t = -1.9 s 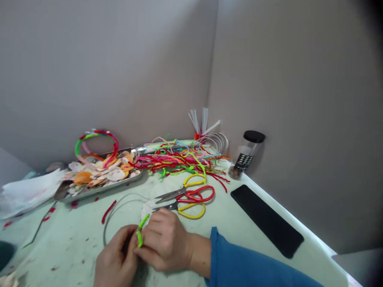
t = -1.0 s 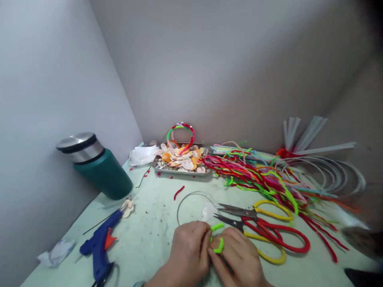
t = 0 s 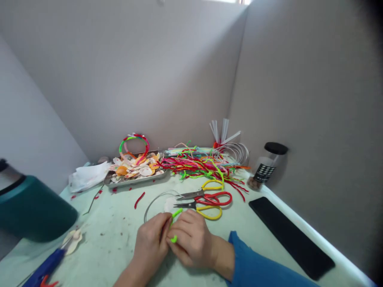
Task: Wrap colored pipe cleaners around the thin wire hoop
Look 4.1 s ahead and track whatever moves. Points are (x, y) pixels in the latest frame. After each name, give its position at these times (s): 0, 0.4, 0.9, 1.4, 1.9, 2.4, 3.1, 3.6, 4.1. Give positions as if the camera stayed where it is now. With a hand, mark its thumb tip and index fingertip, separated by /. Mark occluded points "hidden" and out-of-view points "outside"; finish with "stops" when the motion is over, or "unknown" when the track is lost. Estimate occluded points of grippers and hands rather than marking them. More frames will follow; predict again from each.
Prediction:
neon green pipe cleaner: (174, 223) (167, 223) (173, 224) (180, 233) (176, 228) (176, 229) (175, 229) (177, 239) (176, 239)
thin wire hoop: (162, 209) (155, 225) (158, 218) (156, 229) (158, 221) (157, 222) (157, 221) (159, 232) (160, 233)
left hand: (169, 222)/(173, 221) (162, 235)/(167, 235) (169, 236)/(174, 232) (172, 242)/(177, 243) (173, 241)/(172, 247) (170, 242)/(170, 245) (171, 242)/(170, 249) (175, 252)/(174, 257) (175, 256)/(175, 262)
right hand: (169, 242)/(170, 240) (163, 241)/(171, 237) (167, 239)/(168, 238) (172, 240)/(171, 240) (172, 218)/(177, 223) (172, 221)/(175, 226) (171, 222)/(174, 225) (170, 228)/(178, 230) (169, 229)/(176, 234)

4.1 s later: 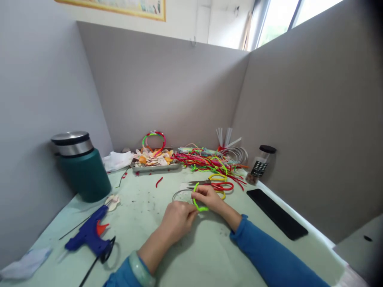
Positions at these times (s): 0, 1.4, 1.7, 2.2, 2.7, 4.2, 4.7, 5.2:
neon green pipe cleaner: (196, 202) (199, 193) (196, 187) (198, 184) (196, 193) stops
thin wire hoop: (184, 198) (189, 198) (188, 191) (190, 191) (182, 195) (189, 196) (192, 191) (194, 191)
left hand: (196, 211)/(195, 218) (194, 196)/(194, 199) (191, 191)/(190, 185) (191, 191)/(192, 185) (191, 198)/(193, 199) (193, 198)/(196, 200) (193, 195)/(192, 200) (193, 195)/(194, 196)
right hand: (191, 194)/(195, 199) (196, 191)/(197, 193) (194, 193)/(193, 196) (202, 188)/(201, 182) (192, 209)/(188, 213) (203, 202)/(197, 201) (202, 204)/(197, 206) (203, 202)/(199, 203)

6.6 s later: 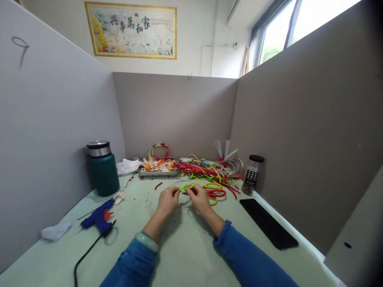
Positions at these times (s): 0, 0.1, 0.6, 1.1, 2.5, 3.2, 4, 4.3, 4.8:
left hand: (179, 191)/(182, 192) (179, 192)/(182, 193) (185, 197)/(186, 201) (186, 195)/(188, 194) (180, 187)/(184, 187) (182, 188)/(182, 192) (178, 189)/(181, 186) (182, 194)/(185, 195) (182, 191)/(183, 196)

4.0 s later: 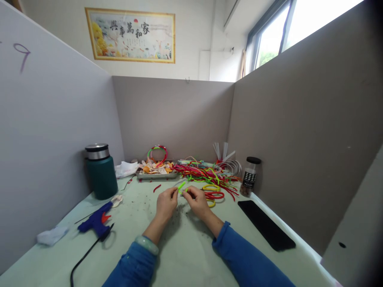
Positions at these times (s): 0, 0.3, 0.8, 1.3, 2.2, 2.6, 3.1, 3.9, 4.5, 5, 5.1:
neon green pipe cleaner: (181, 187) (184, 193) (182, 190) (181, 190) (185, 192) (184, 192) (183, 187) (183, 196) stops
thin wire hoop: (181, 186) (173, 195) (179, 191) (180, 190) (183, 189) (183, 189) (181, 187) (170, 194) stops
left hand: (177, 191)/(179, 188) (180, 196)/(183, 197) (181, 193)/(181, 198) (181, 192)/(180, 203) (183, 194)/(185, 192) (181, 193)/(183, 192) (178, 192)/(180, 191) (178, 199)/(179, 200) stops
right hand: (185, 192)/(186, 198) (187, 190)/(189, 196) (188, 188)/(187, 191) (185, 189)/(187, 196) (187, 188)/(188, 195) (186, 189)/(187, 195) (183, 194)/(182, 197) (197, 165)/(187, 155) unknown

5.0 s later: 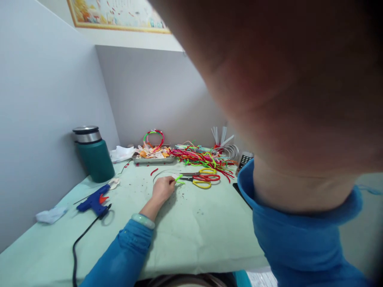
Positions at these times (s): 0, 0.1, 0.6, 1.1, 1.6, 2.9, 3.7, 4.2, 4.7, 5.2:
neon green pipe cleaner: (179, 179) (180, 178) (173, 172) (177, 173) (178, 174) (179, 173) (181, 174) (182, 174) (181, 169) (180, 171)
thin wire hoop: (166, 177) (167, 177) (164, 174) (169, 173) (171, 173) (175, 172) stops
left hand: (175, 181)/(176, 182) (175, 181)/(176, 182) (171, 176)/(174, 178) (172, 178)/(176, 179) (173, 177)/(175, 178) (178, 176)/(177, 183) (178, 175)/(181, 174) (178, 177)/(180, 177) (176, 174)/(178, 174) (175, 175)/(177, 175)

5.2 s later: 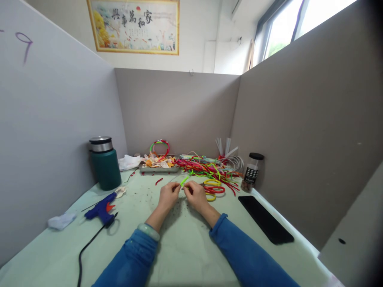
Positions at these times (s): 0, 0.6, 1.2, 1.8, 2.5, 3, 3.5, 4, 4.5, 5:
left hand: (179, 187)/(181, 186) (180, 185)/(181, 186) (181, 186)/(180, 195) (182, 187)/(185, 183) (183, 188)/(185, 190) (179, 186)/(182, 185) (178, 187)/(183, 185) (179, 187)/(182, 188) (181, 186)/(180, 195) (181, 185)/(181, 186)

